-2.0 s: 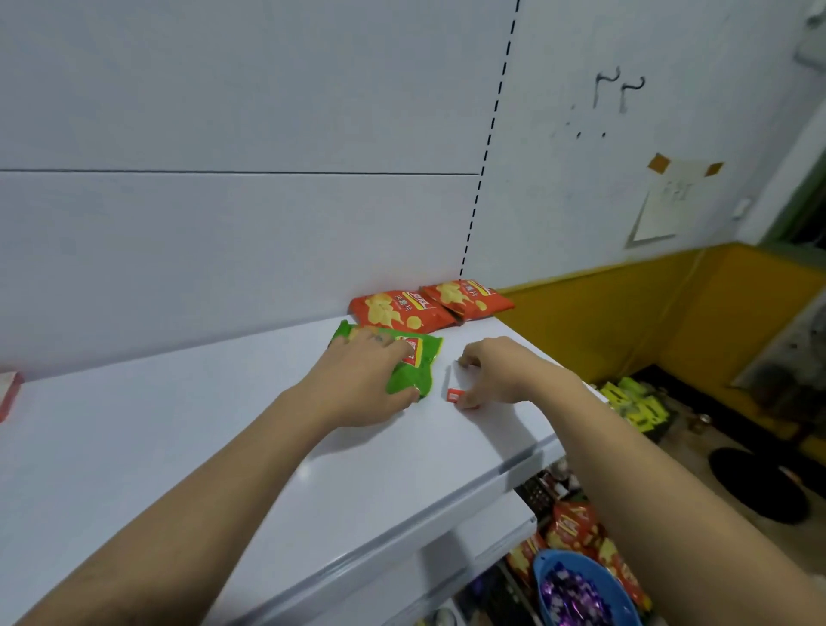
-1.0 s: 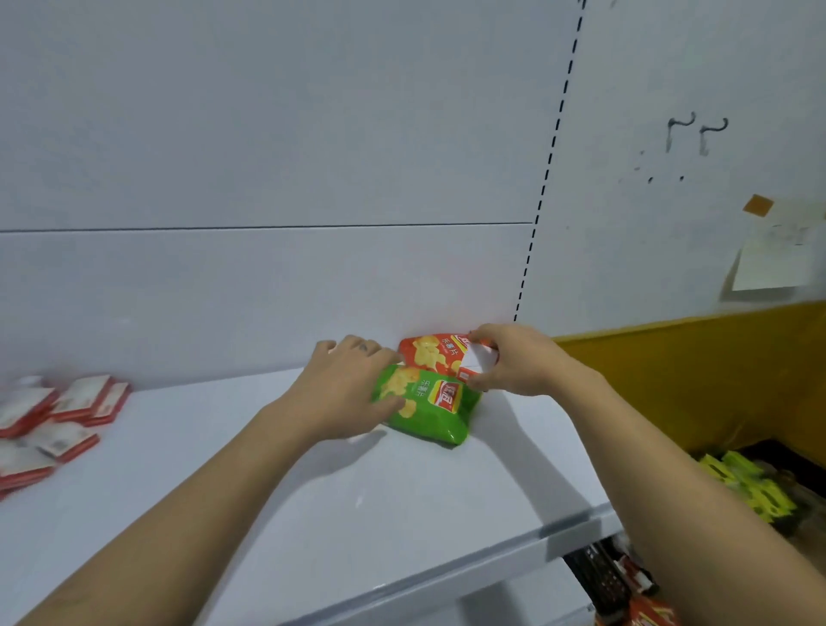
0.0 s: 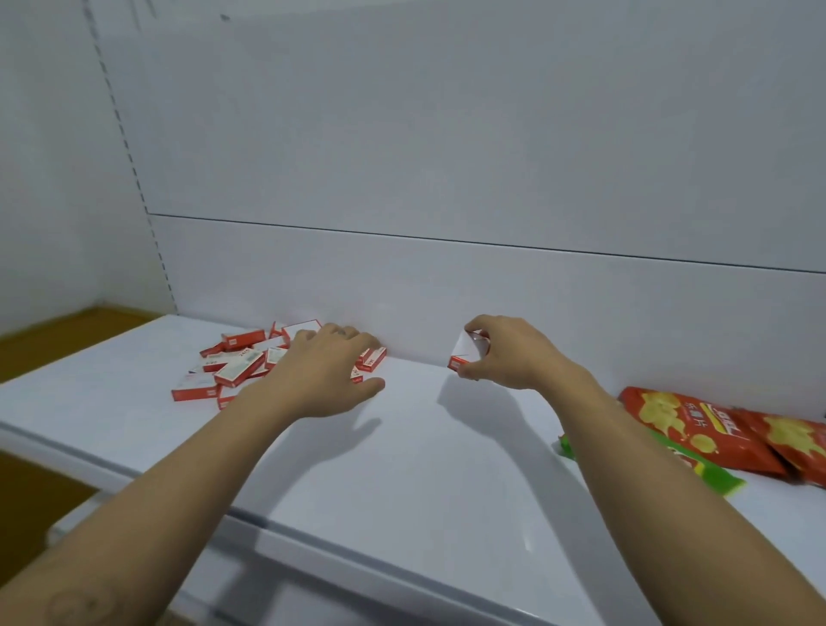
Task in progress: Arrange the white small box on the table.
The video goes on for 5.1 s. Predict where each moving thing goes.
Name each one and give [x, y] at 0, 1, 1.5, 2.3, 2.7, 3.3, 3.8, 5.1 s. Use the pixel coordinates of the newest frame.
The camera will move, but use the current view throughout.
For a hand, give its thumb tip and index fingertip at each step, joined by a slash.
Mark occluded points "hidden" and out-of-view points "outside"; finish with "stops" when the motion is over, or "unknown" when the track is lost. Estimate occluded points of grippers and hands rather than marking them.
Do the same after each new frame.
small white box with red sides: [465, 351] [455, 356] [415, 330] [397, 329] [411, 337] [483, 373] [486, 371] [482, 367]
left hand: [384, 374]/[381, 339] [422, 371]/[433, 344] [412, 361]/[416, 318] [393, 348]/[398, 321] [409, 352]/[415, 324] [415, 375]/[425, 336] [402, 375]/[408, 338] [347, 357]/[351, 331]
right hand: [453, 363]/[465, 328] [443, 362]/[477, 344] [418, 327]/[427, 332] [418, 325]/[417, 320] [424, 356]/[425, 324] [498, 383]/[497, 372] [508, 377]/[508, 378] [336, 386]/[343, 376]

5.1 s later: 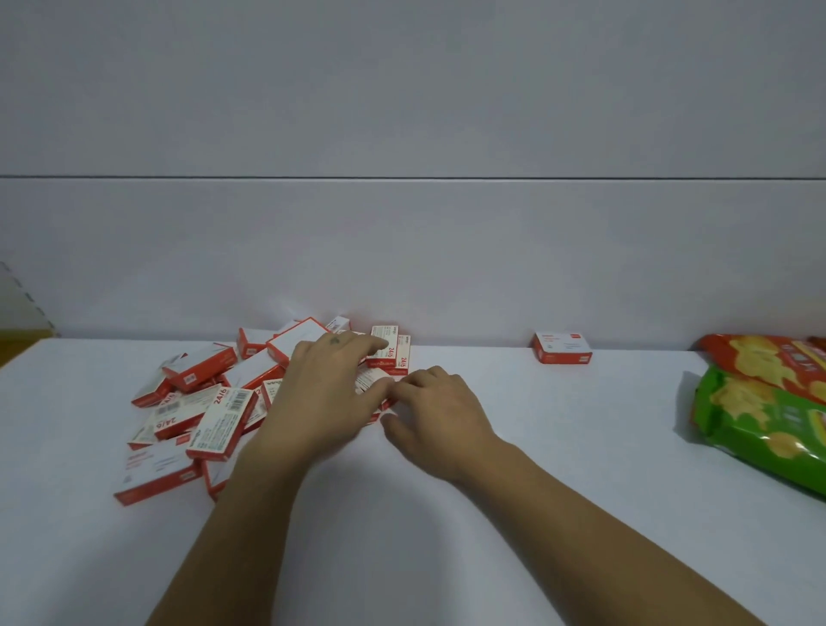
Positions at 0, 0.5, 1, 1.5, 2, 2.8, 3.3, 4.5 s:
red and white staple box: [373, 385] [400, 393] [454, 391] [445, 380] [462, 377] [466, 379] [457, 380] [449, 344]
left hand: [393, 372]/[385, 332] [396, 366]/[394, 336] [448, 423]/[435, 350] [452, 405]/[438, 369] [459, 406]/[446, 370] [440, 379]/[441, 343] [438, 400]/[446, 360] [394, 368]/[383, 335]
right hand: [381, 414]/[380, 394] [399, 410]/[409, 402] [475, 406]/[466, 385] [452, 390]/[458, 364] [473, 374]/[451, 378] [473, 383]/[467, 374] [464, 398]/[466, 356] [456, 359]/[447, 344]

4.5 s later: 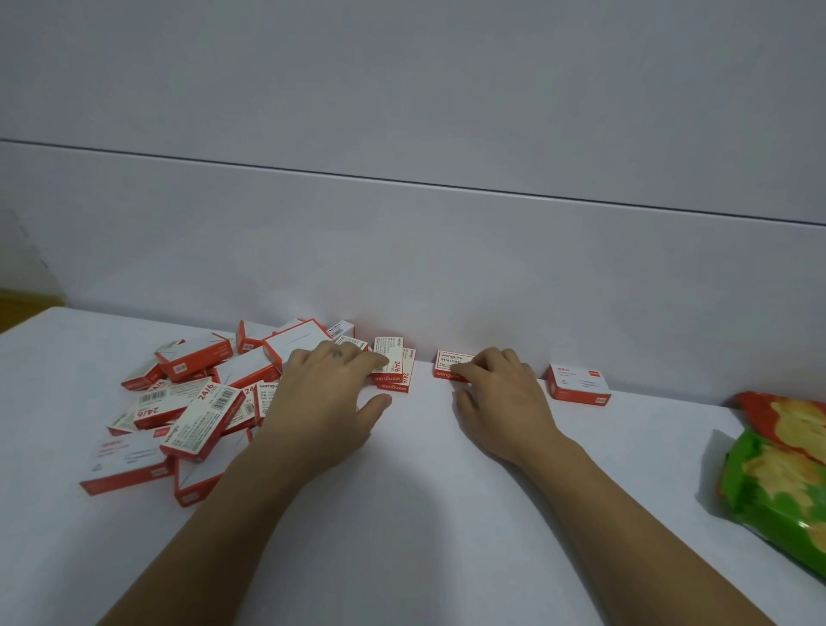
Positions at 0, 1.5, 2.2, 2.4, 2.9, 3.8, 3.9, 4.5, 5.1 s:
red and white staple box: [387, 356] [445, 393] [475, 423] [486, 428] [488, 430] [498, 417] [492, 409] [482, 417] [521, 374]
left hand: [391, 386]/[385, 347] [423, 413]/[420, 358] [465, 445]/[460, 397] [478, 457]/[479, 410] [467, 448]/[463, 396] [490, 462]/[484, 388] [479, 445]/[474, 378] [442, 428]/[457, 360] [431, 412]/[431, 373]
right hand: [460, 383]/[453, 365] [478, 424]/[464, 405] [466, 428]/[474, 392] [462, 436]/[482, 403] [509, 434]/[471, 412] [505, 409]/[506, 402] [506, 406]/[506, 394] [478, 442]/[485, 388] [534, 378]/[532, 355]

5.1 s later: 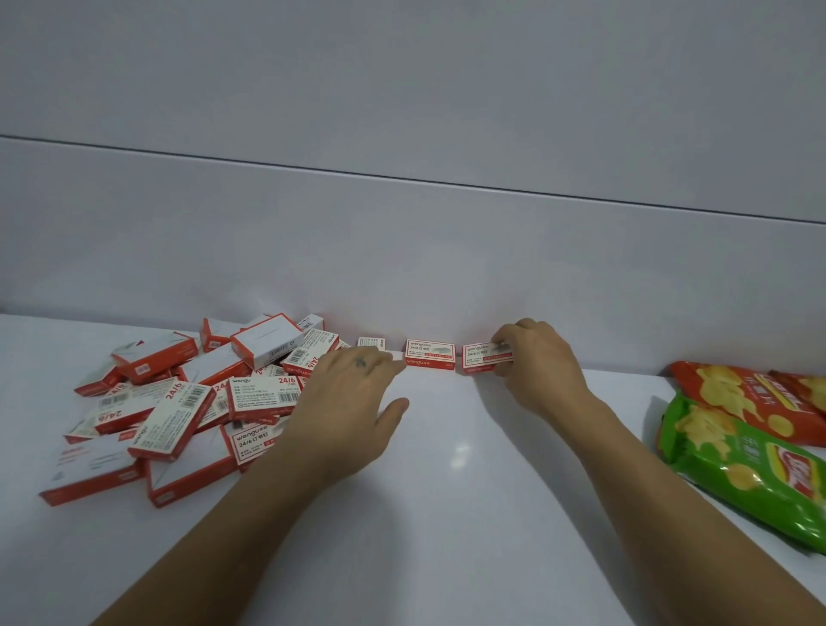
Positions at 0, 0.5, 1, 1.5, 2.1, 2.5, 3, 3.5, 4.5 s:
red and white staple box: [487, 356] [464, 356] [467, 356] stops
red and white staple box: [372, 345] [372, 345] [372, 345] [362, 353] [405, 347] [452, 408] [450, 400] [459, 398] [450, 411]
left hand: [405, 396]/[404, 359] [391, 383]/[386, 351] [364, 372]/[352, 330] [358, 368]/[347, 332] [374, 372]/[362, 317] [447, 432]/[438, 375] [450, 429]/[436, 383] [464, 427]/[445, 376] [453, 427]/[454, 385]
right hand: [498, 360]/[495, 339] [476, 354]/[470, 353] [430, 367]/[431, 348] [348, 363]/[366, 351] [426, 364]/[425, 355] [481, 422]/[479, 419] [434, 415]/[462, 370] [486, 401]/[464, 387] [472, 405]/[461, 410]

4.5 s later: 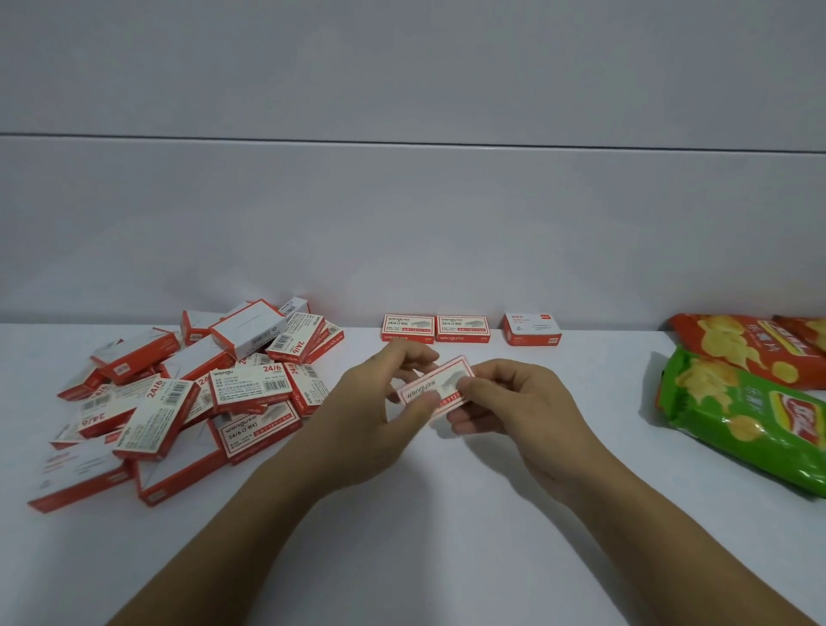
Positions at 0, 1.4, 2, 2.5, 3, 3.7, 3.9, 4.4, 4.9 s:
red and white staple box: [438, 387] [402, 347] stops
red and white staple box: [250, 385] [250, 385] [250, 385] [250, 385] [250, 385] [353, 374] [409, 373] [389, 363] [371, 403]
left hand: [442, 404]/[440, 360] [373, 367]/[365, 317] [368, 367]/[361, 319] [327, 381]/[317, 321] [222, 444]/[207, 361] [315, 392]/[312, 325] [382, 379]/[381, 321] [368, 358]/[360, 337] [369, 358]/[371, 343]
right hand: [462, 379]/[451, 384] [414, 361]/[419, 354] [413, 352]/[421, 349] [412, 361]/[418, 345] [265, 427]/[282, 374] [376, 373]/[371, 376] [432, 363]/[416, 357] [416, 357]/[396, 353] [393, 373]/[380, 365]

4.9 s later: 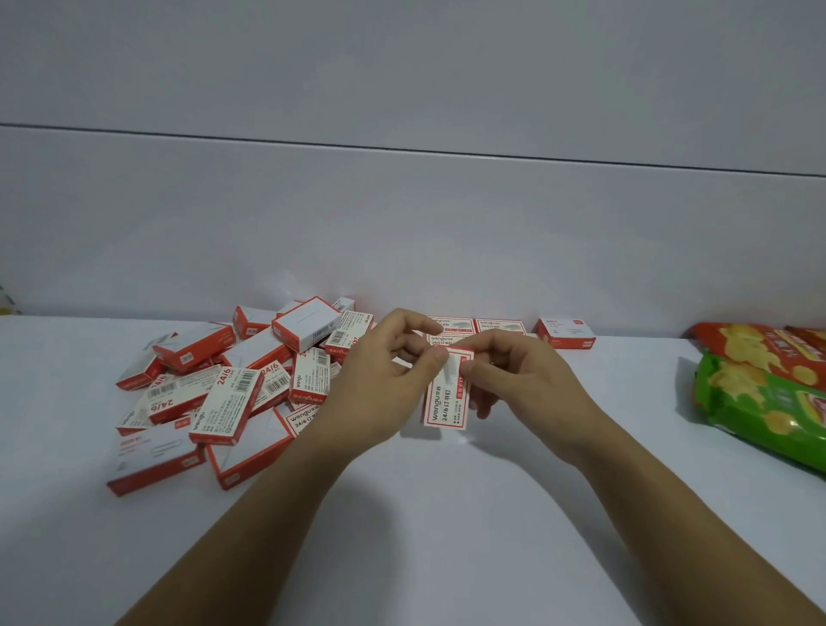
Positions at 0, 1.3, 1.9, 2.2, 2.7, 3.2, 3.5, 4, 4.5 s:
red and white staple box: [448, 388] [465, 363] [521, 351] [506, 348] stops
red and white staple box: [366, 392] [366, 392] [366, 392] [366, 392] [366, 392] [366, 392] [364, 395] [410, 378] [425, 355]
left hand: [442, 347]/[446, 332] [448, 381]/[450, 328] [460, 394]/[457, 340] [461, 389]/[456, 343] [446, 382]/[440, 338] [325, 365]/[321, 324] [306, 382]/[302, 336] [403, 356]/[402, 312] [425, 382]/[416, 333]
right hand: [462, 362]/[449, 355] [468, 384]/[465, 343] [522, 363]/[516, 345] [512, 357]/[501, 341] [505, 357]/[498, 339] [396, 397]/[392, 350] [370, 412]/[358, 363] [413, 399]/[404, 350] [430, 377]/[422, 328]

